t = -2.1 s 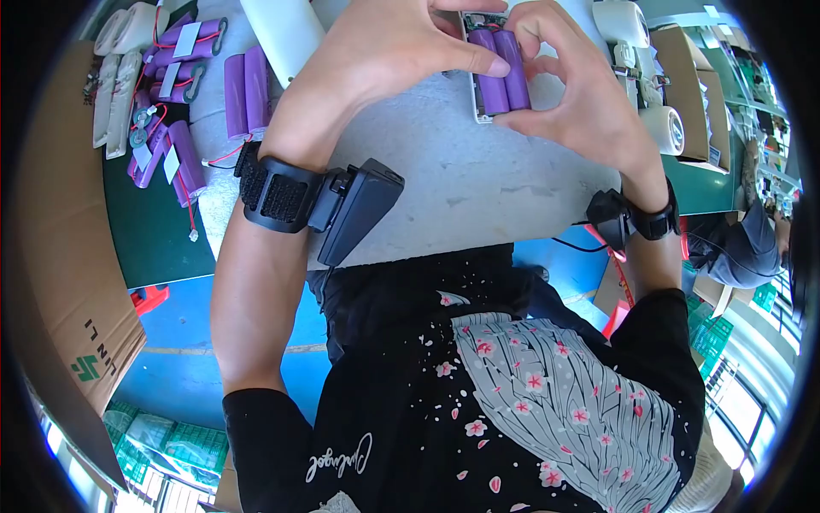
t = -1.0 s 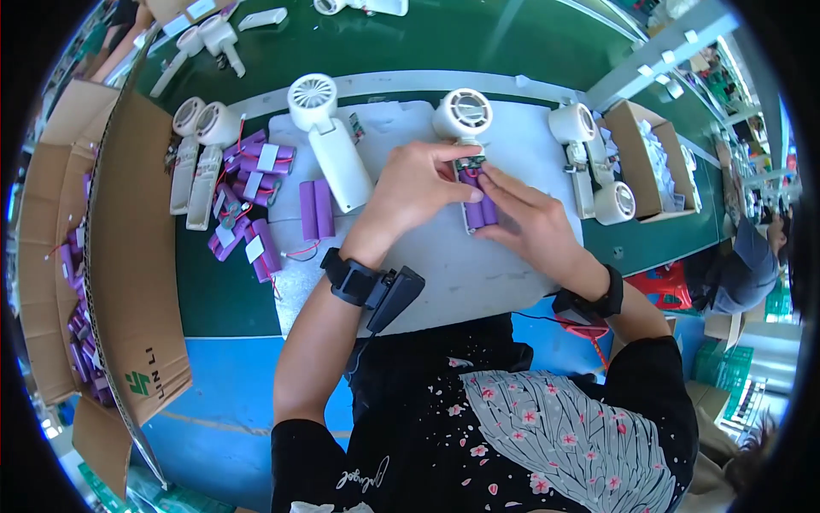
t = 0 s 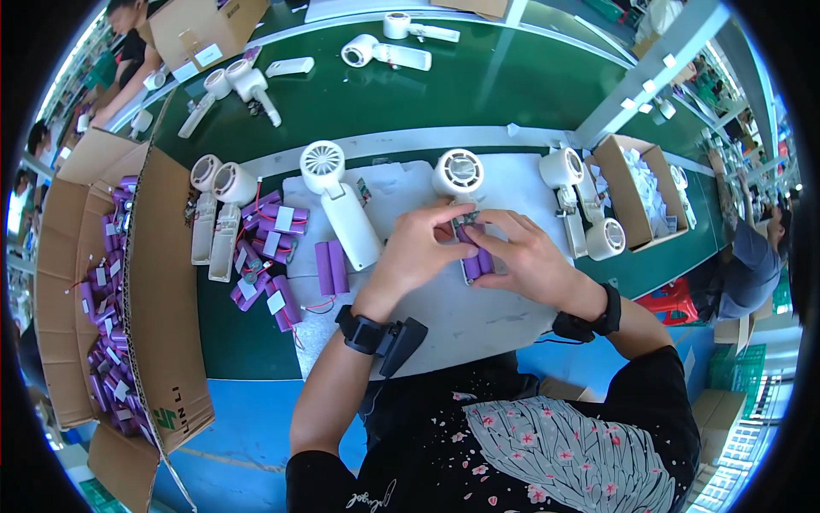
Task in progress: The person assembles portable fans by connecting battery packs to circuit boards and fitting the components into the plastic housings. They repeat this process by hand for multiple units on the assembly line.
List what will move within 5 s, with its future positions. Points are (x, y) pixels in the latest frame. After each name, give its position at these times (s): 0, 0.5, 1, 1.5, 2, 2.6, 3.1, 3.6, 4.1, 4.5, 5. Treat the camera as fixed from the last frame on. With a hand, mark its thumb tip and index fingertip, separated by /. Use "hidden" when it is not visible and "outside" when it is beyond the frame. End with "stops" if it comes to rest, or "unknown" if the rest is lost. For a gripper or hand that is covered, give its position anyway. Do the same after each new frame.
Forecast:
white handheld fan housing: (464, 213) (517, 49) (534, 59) (551, 69) (567, 80) stops
purple battery pack: (475, 253) hidden hidden hidden hidden (575, 93) stops
white handheld fan housing: (419, 28) (419, 28) (419, 28) (434, 30) (338, 77) (350, 163) (377, 137) (342, 146) (294, 157) stops
white handheld fan housing: (384, 54) (384, 54) (384, 54) (398, 43) (224, 99) (318, 164) (359, 124) (347, 105) (295, 126) (344, 45) (420, 182)
left hand: (471, 251)/(469, 208) (478, 238)/(474, 196) (484, 235)/(481, 205) (482, 234)/(483, 205) (482, 236)/(483, 208) (483, 247)/(487, 238) (443, 398)/(439, 384) (416, 296)/(380, 265) (413, 263)/(395, 231) (423, 259)/(400, 221) (390, 265)/(378, 244)
right hand: (482, 281)/(468, 231) (474, 83)/(478, 58) (445, 41)/(458, 37) (453, 41)/(478, 52) (427, 29)/(437, 57) (411, 102)/(407, 114) (417, 88)/(413, 93) (381, 87)/(384, 93) (318, 115)/(324, 121) (373, 41)/(369, 45) (461, 189)/(445, 163)

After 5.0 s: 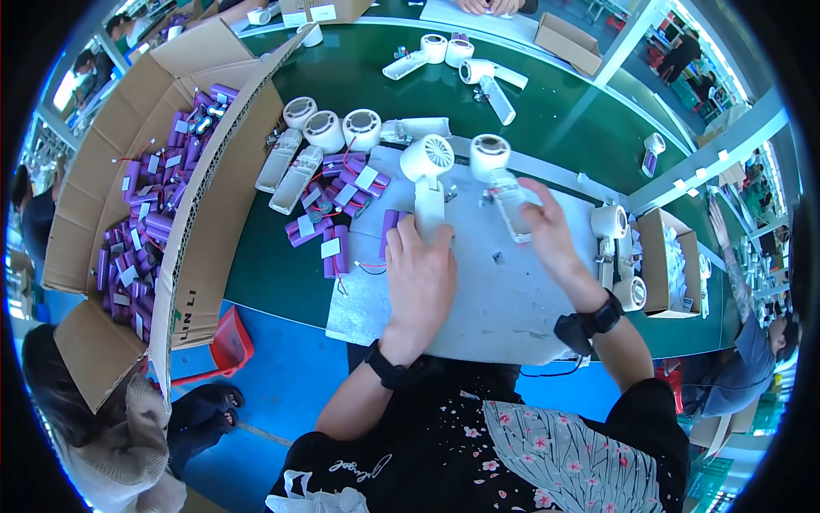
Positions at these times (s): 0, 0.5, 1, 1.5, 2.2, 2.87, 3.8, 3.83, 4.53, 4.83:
white handheld fan housing: (429, 190) (381, 186) (380, 197) (377, 196) (375, 198) (561, 217) (535, 233) (535, 234) (551, 245) (546, 233)
purple battery pack: (392, 231) (392, 231) hidden hidden hidden hidden (380, 257) (380, 257) (573, 278) (588, 219)
white handheld fan housing: (502, 186) (431, 193) (413, 196) stops
white handheld fan housing: (488, 88) (488, 88) (511, 92) (495, 167) (451, 174) (463, 169) stops
left hand: (444, 253)/(442, 229) (389, 252)/(379, 212) (390, 262)/(377, 227) (388, 267)/(371, 231) (386, 268)/(366, 232) (534, 314)/(563, 275) (366, 282)/(359, 278) (366, 285)/(359, 280) (576, 282)/(564, 276) (560, 243)/(560, 217)
right hand: (523, 209)/(515, 184) (438, 229)/(452, 182) (526, 112)/(537, 104) (523, 201)/(519, 179) (462, 217)/(464, 202) (557, 218)/(532, 202) (536, 237)/(530, 234) (535, 238)/(531, 235) (569, 244)/(571, 213) (577, 216)/(576, 211)

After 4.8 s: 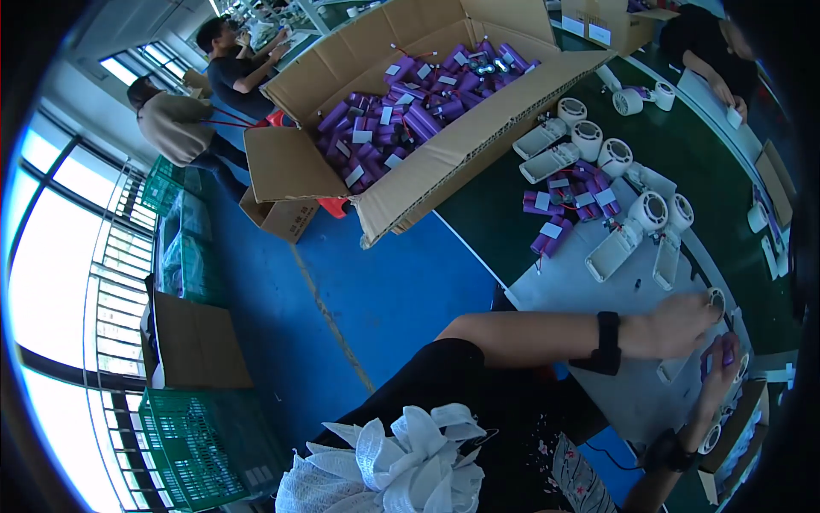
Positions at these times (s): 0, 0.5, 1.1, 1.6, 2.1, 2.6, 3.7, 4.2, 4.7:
white handheld fan housing: (694, 333) (697, 334) (695, 336) (693, 336) (692, 338) (691, 337) (680, 342) stops
purple battery pack: (721, 351) (710, 351) (706, 361) (701, 360) (695, 361) (696, 366) (691, 367) (685, 369) (689, 374)
left hand: (698, 350)/(709, 328) (684, 351)/(699, 326) (685, 346)/(683, 337) (683, 344)/(689, 334) (677, 343)/(683, 338) (678, 350)/(682, 348) (667, 342)/(666, 339) (668, 338)/(664, 335) (663, 352)/(673, 341)
right hand: (717, 342)/(718, 338) (696, 340)/(701, 340) (698, 347)/(703, 347) (690, 349)/(695, 345) (682, 355)/(691, 347) (685, 360)/(690, 353) (679, 351)/(682, 346) (676, 352)/(681, 347) (673, 358)/(679, 348)

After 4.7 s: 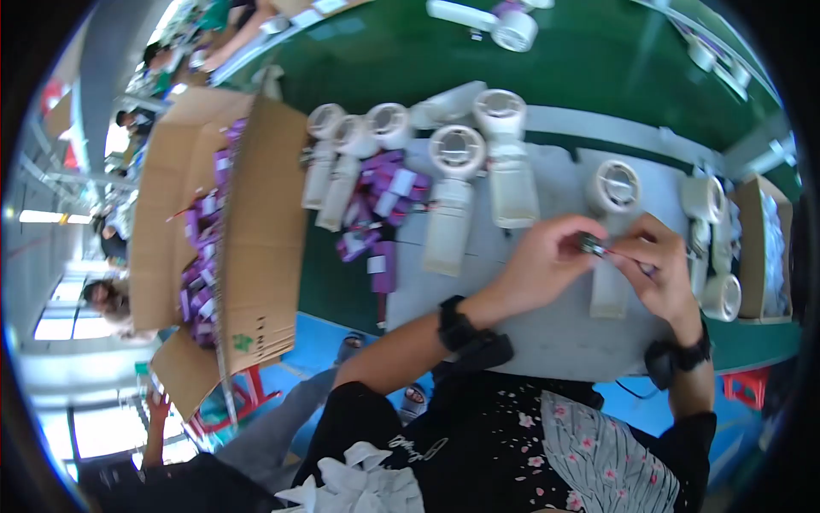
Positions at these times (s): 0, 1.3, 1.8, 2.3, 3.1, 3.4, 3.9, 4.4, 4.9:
purple battery pack: (647, 265) (635, 264) (635, 266) (634, 264) (634, 265) (633, 271) (620, 272) (623, 263) (623, 264)
left hand: (596, 268)/(602, 244) (586, 264)/(589, 233) (584, 265)/(589, 236) (582, 264)/(585, 236) (583, 270)/(585, 238) (583, 265)/(591, 234) (576, 257)/(591, 223) (577, 254)/(588, 227) (579, 257)/(590, 235)
right hand: (615, 262)/(613, 249) (607, 264)/(608, 256) (608, 264)/(609, 258) (608, 261)/(608, 257) (607, 261)/(608, 258) (606, 265)/(612, 263) (601, 264)/(606, 234) (597, 258)/(609, 233) (598, 260)/(601, 232)

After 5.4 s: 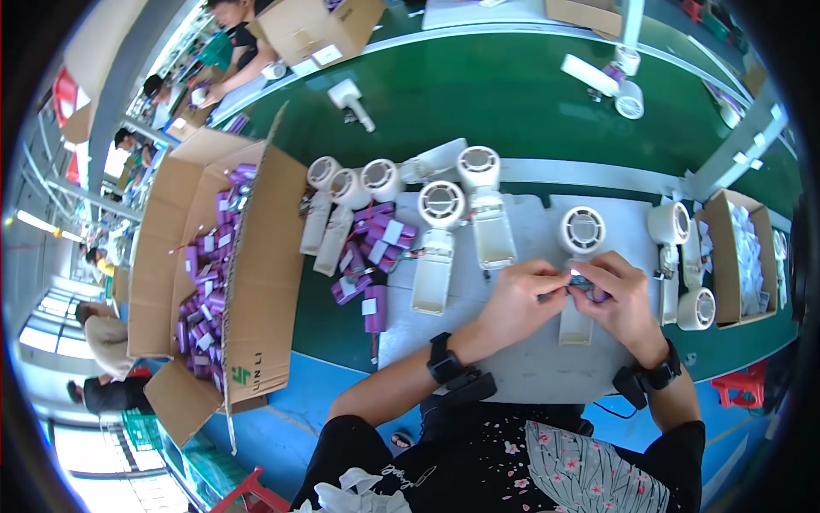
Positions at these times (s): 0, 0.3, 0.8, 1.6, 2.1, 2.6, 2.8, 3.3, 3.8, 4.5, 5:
white handheld fan housing: (579, 273) (577, 277) (575, 272) (580, 271) (599, 260) (635, 217) (637, 196) (630, 221) (613, 244) (597, 255) (603, 253)
purple battery pack: (598, 294) (601, 288) (604, 281) (609, 284) (627, 264) (643, 275) (642, 281) (640, 277) (634, 281) (626, 283) (625, 288)
left hand: (559, 291)/(568, 274) (561, 290)/(571, 270) (562, 295)/(571, 263) (570, 289)/(573, 260) (598, 265)/(599, 245) (629, 215)/(636, 217) (632, 211)/(644, 214) (620, 217)/(636, 217) (605, 247)/(618, 240) (595, 272)/(602, 259) (597, 270)/(605, 256)
right hand: (576, 294)/(575, 267) (576, 286)/(581, 265) (583, 284)/(587, 268) (589, 278)/(592, 265) (615, 252)/(617, 243) (630, 235)/(629, 222) (639, 240)/(635, 228) (650, 254)/(658, 243) (651, 268)/(653, 254) (647, 279)/(647, 268) (644, 282)/(643, 274)

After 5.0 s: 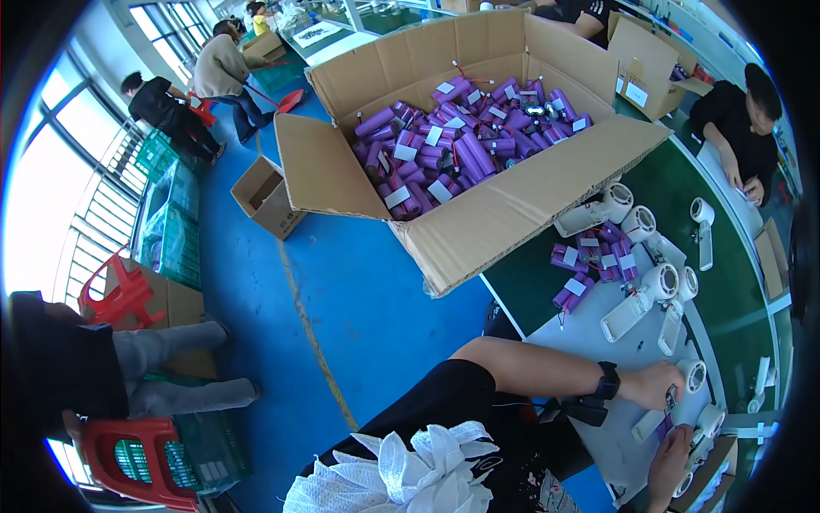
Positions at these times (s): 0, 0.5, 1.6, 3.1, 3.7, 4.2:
white handheld fan housing: (670, 400) (670, 394) (678, 395) (685, 392) stops
purple battery pack: (665, 431) (664, 430) (661, 452) (665, 422) stops
left hand: (658, 406)/(670, 403) (657, 403)/(667, 402) (655, 418)/(656, 411) (652, 407)/(665, 400) (641, 419)/(663, 398) (643, 420)/(665, 400)

